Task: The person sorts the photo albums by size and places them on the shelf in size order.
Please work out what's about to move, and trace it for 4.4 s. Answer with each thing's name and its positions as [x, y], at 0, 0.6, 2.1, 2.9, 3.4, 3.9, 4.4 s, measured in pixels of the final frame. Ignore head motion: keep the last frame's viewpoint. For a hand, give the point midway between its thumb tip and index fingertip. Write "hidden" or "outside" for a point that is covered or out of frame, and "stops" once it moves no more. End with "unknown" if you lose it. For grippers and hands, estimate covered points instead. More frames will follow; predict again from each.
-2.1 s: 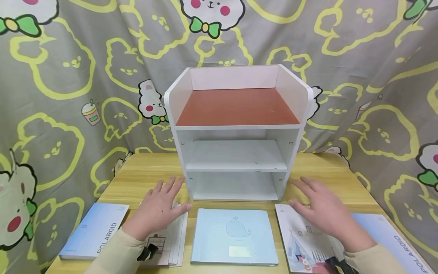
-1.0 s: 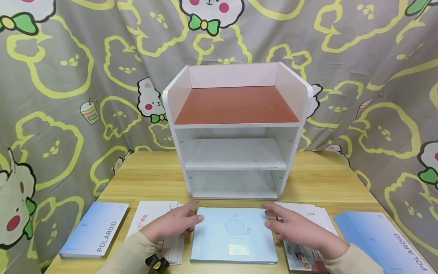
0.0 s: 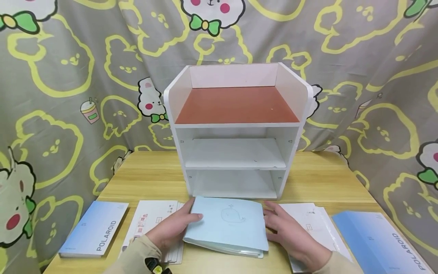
large light blue whale photo album: [227, 225] [231, 217] [239, 169] [240, 167] [240, 163] [241, 154] [240, 153]
left hand: [199, 206] [200, 207] [195, 167] [197, 167] [199, 165] [199, 168] [203, 180]
right hand: [264, 210] [267, 211] [276, 168] [234, 216] [232, 207] [233, 193] [250, 190]

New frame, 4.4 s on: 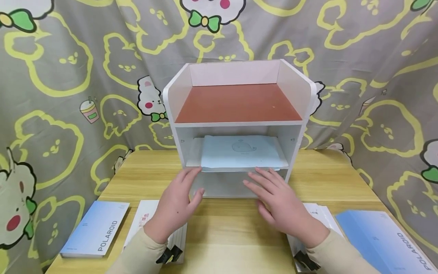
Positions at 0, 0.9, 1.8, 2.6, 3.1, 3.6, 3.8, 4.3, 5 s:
white photo album with room illustration: [147, 226] [147, 226] [147, 226] [147, 226] [161, 229] [160, 230] [161, 231] [173, 233] [222, 228]
left hand: [204, 180] [213, 190] [211, 191] [182, 214] [168, 226] [169, 226] [170, 226] [180, 227] [227, 223]
right hand: [251, 190] [261, 186] [258, 191] [257, 201] [256, 201] [253, 207] stops

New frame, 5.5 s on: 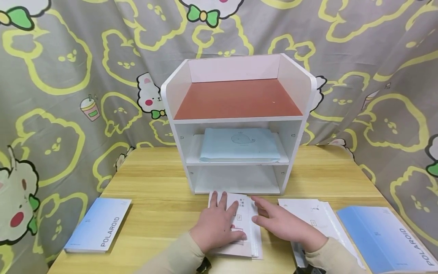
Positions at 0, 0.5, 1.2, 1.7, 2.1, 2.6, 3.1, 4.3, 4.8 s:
white photo album with room illustration: [235, 224] [232, 224] [233, 224] [234, 223] [232, 221] [221, 206] [212, 195] [213, 188] [213, 181]
left hand: [241, 220] [222, 202] [211, 209] [215, 212] [217, 209] [207, 201] [198, 195] stops
right hand: [252, 206] [262, 203] [266, 206] [265, 205] [256, 205] [246, 199] [238, 197] [218, 219] [215, 210]

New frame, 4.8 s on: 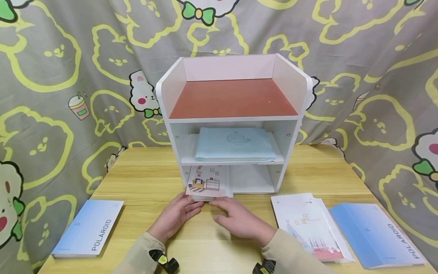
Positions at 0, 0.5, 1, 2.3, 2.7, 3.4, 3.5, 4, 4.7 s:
white photo album with blue tent illustration: [309, 227] [309, 227] [309, 227] [308, 225] [301, 227] [261, 229] [255, 229] [255, 227] [252, 229]
left hand: [194, 195] [193, 196] [193, 196] [202, 204] [210, 208] [228, 213] [232, 214] [234, 217] [240, 218]
right hand: [211, 210] [210, 206] [210, 206] [294, 219] [287, 220] [260, 222] [257, 221] [269, 201] [278, 204]

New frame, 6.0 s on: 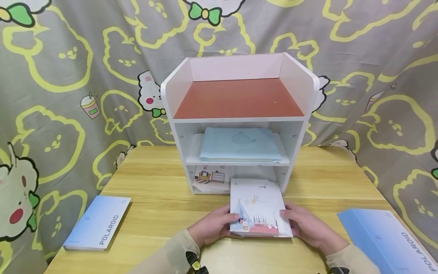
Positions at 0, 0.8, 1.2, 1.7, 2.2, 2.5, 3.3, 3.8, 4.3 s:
white photo album with blue tent illustration: [259, 208] [256, 205] [256, 203] [258, 203] [258, 195] [257, 193] [255, 182] [253, 179] [253, 178]
left hand: [243, 213] [241, 210] [241, 210] [244, 213] [244, 215] [244, 214] [241, 212] [242, 212] [227, 202]
right hand: [280, 209] [274, 226] [265, 244] [257, 247] [254, 237] [252, 231] [252, 209] [258, 201] [259, 201]

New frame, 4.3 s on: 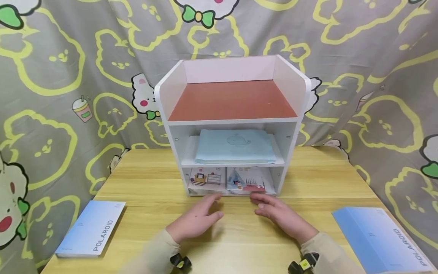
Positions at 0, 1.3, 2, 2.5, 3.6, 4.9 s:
blue gradient Polaroid photo album: [91, 228] hidden [106, 225] [130, 222] [183, 226] [237, 229]

